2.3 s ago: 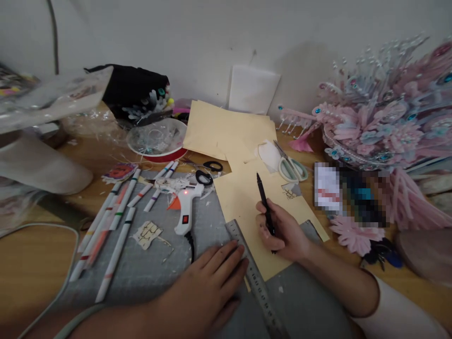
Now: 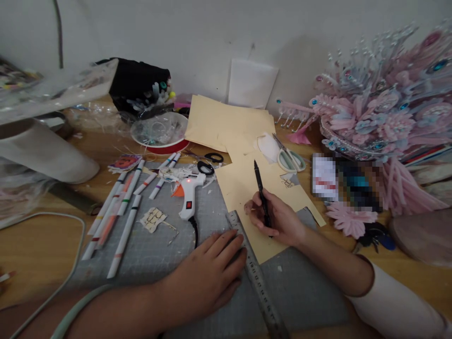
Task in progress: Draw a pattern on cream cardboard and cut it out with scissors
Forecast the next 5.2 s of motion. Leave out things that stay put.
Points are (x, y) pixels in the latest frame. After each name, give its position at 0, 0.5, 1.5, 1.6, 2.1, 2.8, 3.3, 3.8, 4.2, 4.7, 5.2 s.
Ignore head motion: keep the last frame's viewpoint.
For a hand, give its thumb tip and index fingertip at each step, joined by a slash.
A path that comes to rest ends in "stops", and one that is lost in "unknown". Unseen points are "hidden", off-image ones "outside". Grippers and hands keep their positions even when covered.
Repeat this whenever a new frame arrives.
black marker pen: (263, 199) (265, 200) (272, 205) (270, 206) (269, 207) (267, 210) (267, 209) (265, 212) stops
left hand: (241, 282)/(246, 255) (241, 282)/(246, 255) (240, 282)/(244, 257) (240, 283)/(246, 258) (240, 301)/(250, 262) (242, 304)/(249, 264) stops
right hand: (260, 188)/(260, 204) (261, 188)/(259, 201) (251, 202)/(244, 208) (250, 203)/(243, 209) (249, 204)/(242, 209) (248, 208)/(241, 210) (248, 208)/(241, 210) (247, 212)/(241, 213) stops

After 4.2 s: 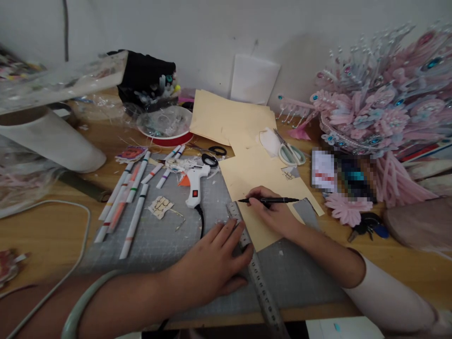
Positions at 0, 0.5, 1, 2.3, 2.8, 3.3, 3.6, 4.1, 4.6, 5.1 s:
right hand: (251, 199)/(247, 199) (249, 201)/(245, 200) (248, 201)/(245, 201) (248, 201)/(244, 203) (249, 202)/(248, 207) (250, 204)/(250, 210) (251, 205)/(251, 212) (251, 208)/(252, 215) stops

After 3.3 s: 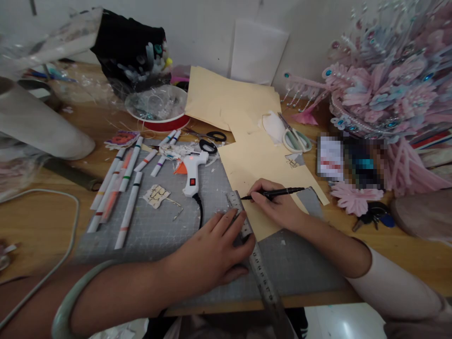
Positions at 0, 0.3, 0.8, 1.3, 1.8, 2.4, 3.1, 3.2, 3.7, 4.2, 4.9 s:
black marker pen: (273, 193) (274, 194) (274, 195) (275, 195) (275, 195) (274, 196) (304, 164) (303, 164) (309, 159) (312, 173) (270, 192)
small cardboard cutout with grid pattern: (293, 159) (293, 159) (293, 159) (293, 159) (293, 159) (293, 159) (294, 160) (294, 161) (297, 158) (275, 173) (250, 196)
right hand: (252, 193)/(252, 199) (253, 195)/(253, 202) (253, 198)/(254, 205) (254, 199)/(255, 206) (253, 200)/(257, 207) (254, 200)/(258, 207) (295, 164)/(297, 159) (293, 164)/(295, 159) (296, 160)/(301, 155) (285, 167)/(294, 164) (256, 188)/(261, 187)

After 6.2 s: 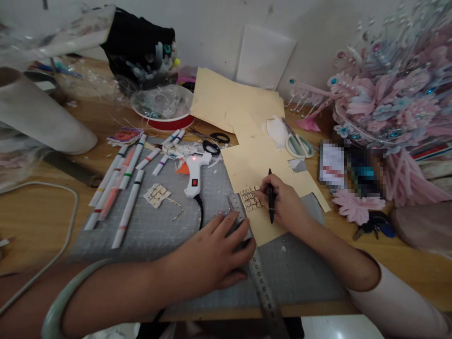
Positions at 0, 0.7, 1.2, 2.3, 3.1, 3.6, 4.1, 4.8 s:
black marker pen: (271, 197) (284, 179) (282, 199) (277, 203) (289, 193) (281, 179) (313, 257) (305, 231)
steel ruler: (254, 256) (254, 256) (254, 257) (255, 258) (253, 256) (265, 258) (283, 242) (296, 215)
small cardboard cutout with grid pattern: (251, 199) (267, 181) (280, 166) stops
left hand: (246, 276)/(254, 244) (245, 278)/(253, 245) (245, 275)/(253, 244) (246, 275)/(253, 244) (247, 278)/(256, 244) (254, 286)/(260, 245) (278, 278)/(272, 233) (265, 256)/(267, 244)
right hand: (257, 192)/(262, 191) (273, 176)/(275, 176) (255, 195)/(259, 199) (254, 205)/(259, 207) (280, 186)/(273, 178) (285, 174)/(284, 163) (295, 246)/(284, 244) (306, 218)/(292, 214)

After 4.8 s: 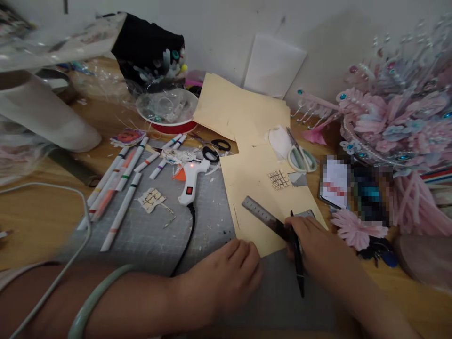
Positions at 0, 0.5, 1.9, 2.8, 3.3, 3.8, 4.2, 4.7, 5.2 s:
black marker pen: (297, 252) (303, 252) (307, 246) (298, 272) (289, 257) (292, 255) (291, 255) (295, 247) (298, 237)
steel ruler: (290, 234) (288, 237) (289, 232) (272, 254) (265, 238) stops
notched cream cardboard sheet: (266, 192) (266, 192) (266, 190) (249, 206) (246, 203) stops
left hand: (252, 276)/(255, 262) (248, 285)/(260, 262) (242, 273)/(249, 267) (209, 316)/(210, 308) (208, 319)/(224, 304) (212, 300)/(230, 270) (214, 299)/(230, 269) (214, 297)/(230, 268) (214, 291)/(232, 267)
right hand: (299, 238)/(285, 232) (300, 245)/(288, 230) (298, 243)/(290, 223) (294, 261)/(276, 248) (288, 247)/(268, 234) stops

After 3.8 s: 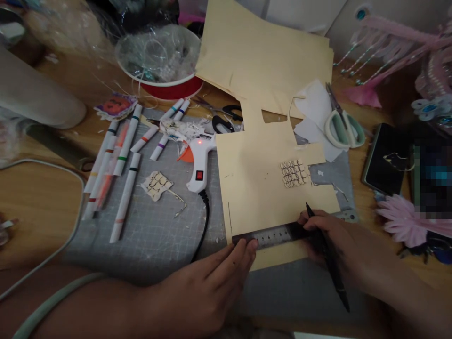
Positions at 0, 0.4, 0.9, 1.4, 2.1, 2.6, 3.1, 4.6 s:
black marker pen: (326, 252) (326, 252) (336, 248) (349, 243) (280, 215) (282, 221) stops

